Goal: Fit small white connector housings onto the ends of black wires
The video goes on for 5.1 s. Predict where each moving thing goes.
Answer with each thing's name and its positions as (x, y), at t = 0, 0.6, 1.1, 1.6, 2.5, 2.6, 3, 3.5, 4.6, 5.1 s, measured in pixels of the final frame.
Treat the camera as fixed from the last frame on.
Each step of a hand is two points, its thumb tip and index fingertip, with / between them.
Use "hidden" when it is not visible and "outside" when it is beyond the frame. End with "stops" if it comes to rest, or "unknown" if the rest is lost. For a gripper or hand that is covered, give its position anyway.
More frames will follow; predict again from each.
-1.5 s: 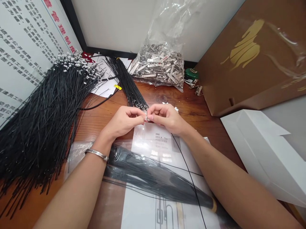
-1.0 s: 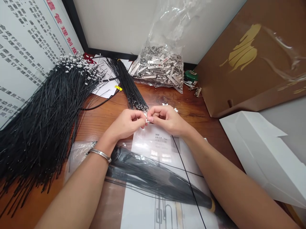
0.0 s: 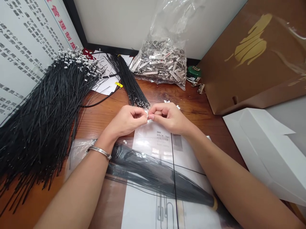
thin black wire: (173, 159) (175, 158) (185, 158) (185, 158) (182, 159) (182, 159) (178, 160) (184, 160) (175, 140) (176, 139)

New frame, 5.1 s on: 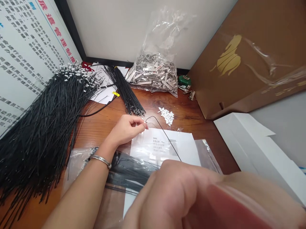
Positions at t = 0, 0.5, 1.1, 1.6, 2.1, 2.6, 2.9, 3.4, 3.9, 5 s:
thin black wire: (172, 144) (152, 118) (180, 156) hidden hidden hidden hidden hidden hidden hidden
small white connector housing: (145, 123) hidden hidden hidden hidden hidden hidden (142, 113) (144, 112) hidden
left hand: (144, 127)/(147, 130) (144, 125)/(144, 130) (145, 119)/(141, 126) (145, 118)/(144, 121) (142, 116)/(143, 117) (143, 115)/(143, 116) (143, 115)/(143, 116) (142, 115)/(143, 117) (143, 115)/(145, 116) (144, 111)/(144, 115)

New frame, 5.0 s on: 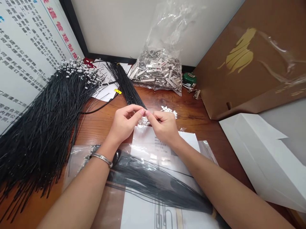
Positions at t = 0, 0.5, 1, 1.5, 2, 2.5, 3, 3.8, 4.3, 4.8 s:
thin black wire: hidden hidden hidden (176, 157) (175, 158) (176, 155) (179, 158) (151, 156) stops
right hand: (145, 111)/(161, 125) (143, 110)/(161, 123) (145, 112)/(151, 123) (149, 115)/(151, 128) (152, 111)/(148, 122) (152, 111)/(150, 122) (147, 111)/(165, 124) (144, 109)/(158, 122) (148, 113)/(149, 124) (148, 112)/(151, 122)

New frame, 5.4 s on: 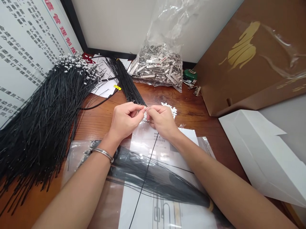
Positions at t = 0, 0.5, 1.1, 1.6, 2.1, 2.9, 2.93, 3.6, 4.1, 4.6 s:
thin black wire: (151, 156) (158, 154) (154, 154) (134, 154) (133, 155) (144, 157) stops
small white connector housing: (145, 108) (144, 111) (143, 109) (141, 106) (139, 104) (141, 104) (141, 103) (144, 106) (143, 106) hidden
left hand: (144, 111)/(147, 112) (142, 112)/(144, 114) (143, 110)/(143, 113) (141, 108)/(140, 112) (140, 107)/(138, 113) (142, 105)/(140, 107) (141, 105)/(140, 107) (145, 108)/(143, 110) (146, 108)/(144, 111) (147, 107)/(147, 108)
right hand: (145, 110)/(150, 120) (145, 112)/(151, 118) (148, 112)/(150, 120) (144, 108)/(143, 119) (143, 109)/(142, 118) (145, 106)/(143, 117) (145, 106)/(143, 117) (145, 109)/(144, 110) stops

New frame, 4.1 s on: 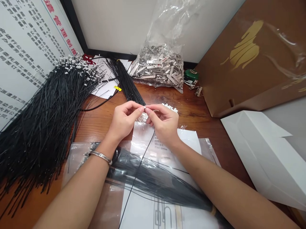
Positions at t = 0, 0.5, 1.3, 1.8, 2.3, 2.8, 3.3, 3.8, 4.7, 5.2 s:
thin black wire: (142, 159) (144, 159) (142, 161) (141, 161) (140, 161) (134, 162) (132, 162) (130, 162) (117, 163) (116, 162)
left hand: (146, 109)/(144, 113) (147, 109)/(148, 109) (146, 109)/(148, 109) (147, 110)/(145, 113) (144, 110)/(141, 112) (142, 109)/(141, 109) (145, 107)/(145, 109) (145, 108)/(145, 110) (142, 110)/(136, 117) (142, 110)/(138, 116)
right hand: (145, 111)/(144, 110) (146, 111)/(145, 110) (146, 111)/(145, 111) (145, 112)/(144, 112) (143, 113)/(145, 107) (142, 114)/(143, 106) (144, 114)/(142, 104) (144, 116)/(140, 105) (142, 116)/(137, 107) (142, 117)/(136, 107)

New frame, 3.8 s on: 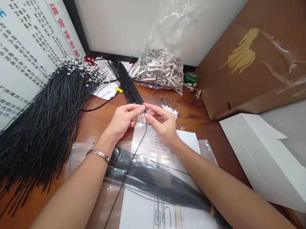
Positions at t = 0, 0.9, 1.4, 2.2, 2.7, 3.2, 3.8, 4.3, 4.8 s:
thin black wire: (131, 162) (118, 162) (117, 162) (123, 160) (120, 156) (119, 154) (124, 160) (178, 109) (230, 60)
left hand: (147, 108)/(146, 111) (144, 111)/(138, 117) (143, 111)/(139, 116) (148, 113)/(147, 115) (147, 113)/(145, 118) (144, 115)/(140, 120) (149, 113)/(147, 119) (145, 110)/(145, 119) (144, 108)/(135, 120)
right hand: (145, 117)/(141, 106) (143, 117)/(138, 108) (143, 118)/(137, 108) (146, 113)/(142, 110) (146, 112)/(143, 112) (147, 115)/(142, 114) (150, 109)/(149, 111) unknown

